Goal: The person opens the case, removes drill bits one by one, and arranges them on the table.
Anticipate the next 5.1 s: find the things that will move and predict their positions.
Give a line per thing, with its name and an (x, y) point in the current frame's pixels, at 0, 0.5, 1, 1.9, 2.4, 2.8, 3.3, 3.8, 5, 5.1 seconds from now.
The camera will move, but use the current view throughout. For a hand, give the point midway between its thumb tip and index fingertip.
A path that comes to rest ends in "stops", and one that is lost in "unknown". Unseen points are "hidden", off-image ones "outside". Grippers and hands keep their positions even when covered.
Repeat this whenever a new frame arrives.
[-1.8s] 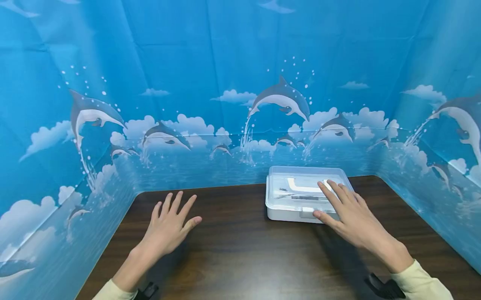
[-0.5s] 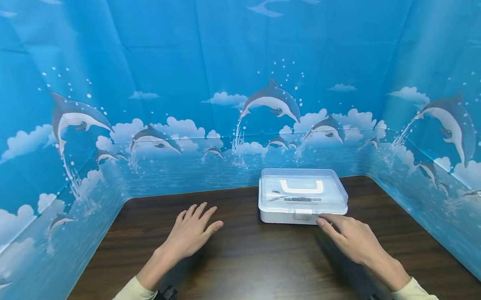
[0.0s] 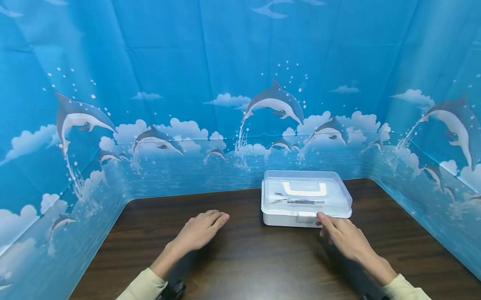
left hand: (221, 216) (237, 212) (251, 200) (260, 189) (261, 189) (261, 189) (261, 189) (261, 189) (266, 186) (268, 192)
right hand: (313, 222) (312, 219) (309, 219) (304, 218) (305, 218) (306, 218) (307, 216) (305, 229) (338, 200) (332, 202)

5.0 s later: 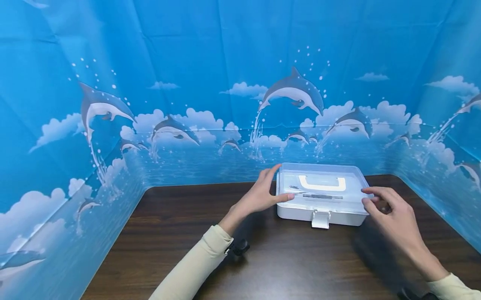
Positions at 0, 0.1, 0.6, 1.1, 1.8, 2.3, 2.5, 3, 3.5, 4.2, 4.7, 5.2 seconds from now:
white plastic case with clear lid: (323, 195) (323, 196) (323, 194) (324, 194) (324, 200) (328, 205) (332, 207) (331, 205) (330, 206) (331, 210) stops
left hand: (281, 179) (283, 185) (285, 191) (284, 188) (282, 178) (277, 173) (277, 175) (273, 163) (270, 163) (272, 174) (274, 184) (274, 188)
right hand: (358, 196) (351, 197) (342, 200) (345, 199) (356, 184) (363, 169) (366, 168) (368, 170) (364, 179) (365, 187) (360, 193) (361, 192)

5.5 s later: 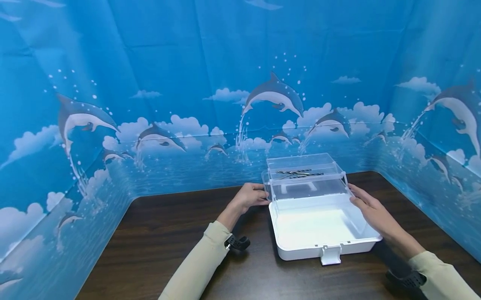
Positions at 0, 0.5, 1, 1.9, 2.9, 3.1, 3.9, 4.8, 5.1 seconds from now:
black and silver drill bit: (294, 173) (294, 173) (294, 173) (294, 173) (298, 174) (297, 174) (297, 175) (275, 159) (255, 164)
left hand: (262, 191) (262, 191) (257, 176) (277, 169) (281, 174) (282, 174) (283, 173) (259, 162) (239, 166)
right hand: (344, 190) (346, 189) (343, 168) (340, 176) stops

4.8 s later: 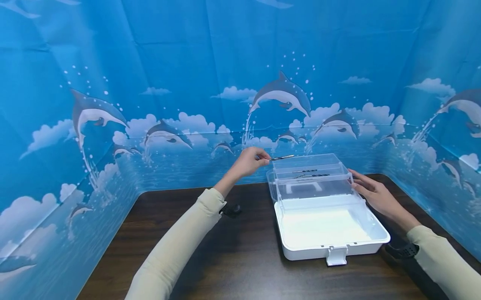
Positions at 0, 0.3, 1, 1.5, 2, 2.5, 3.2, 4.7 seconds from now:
black and silver drill bit: (280, 158) (260, 162) (233, 186) (231, 191) stops
left hand: (264, 161) (245, 164) (219, 186) (217, 192) (218, 193) (218, 186) (244, 165) (283, 179)

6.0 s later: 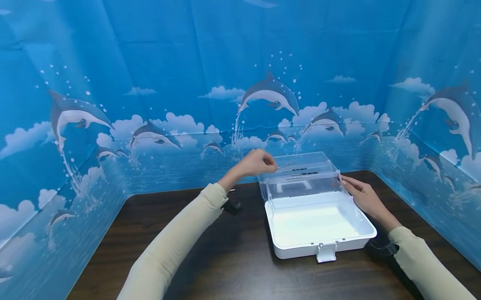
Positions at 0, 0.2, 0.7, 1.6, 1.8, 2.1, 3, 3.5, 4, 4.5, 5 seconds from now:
thin silver drill bit: (286, 166) (276, 165) (246, 168) (225, 188) stops
left hand: (270, 169) (261, 169) (232, 173) (214, 190) (214, 191) (213, 191) (214, 186) (231, 173) (263, 162) (287, 168) (293, 174)

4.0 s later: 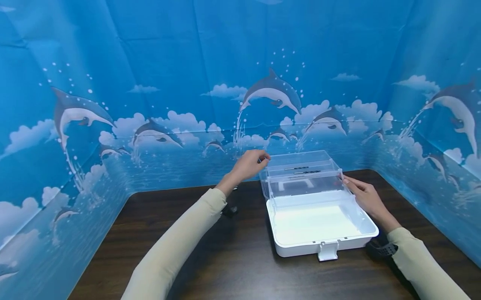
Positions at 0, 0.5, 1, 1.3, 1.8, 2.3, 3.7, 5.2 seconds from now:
dark twist drill bit: (307, 172) (307, 172) (307, 172) (307, 173) (305, 172) (296, 168) (235, 181) (226, 188)
left hand: (264, 160) (289, 166) (295, 173) (295, 173) (293, 173) (284, 170) (223, 181) (216, 183)

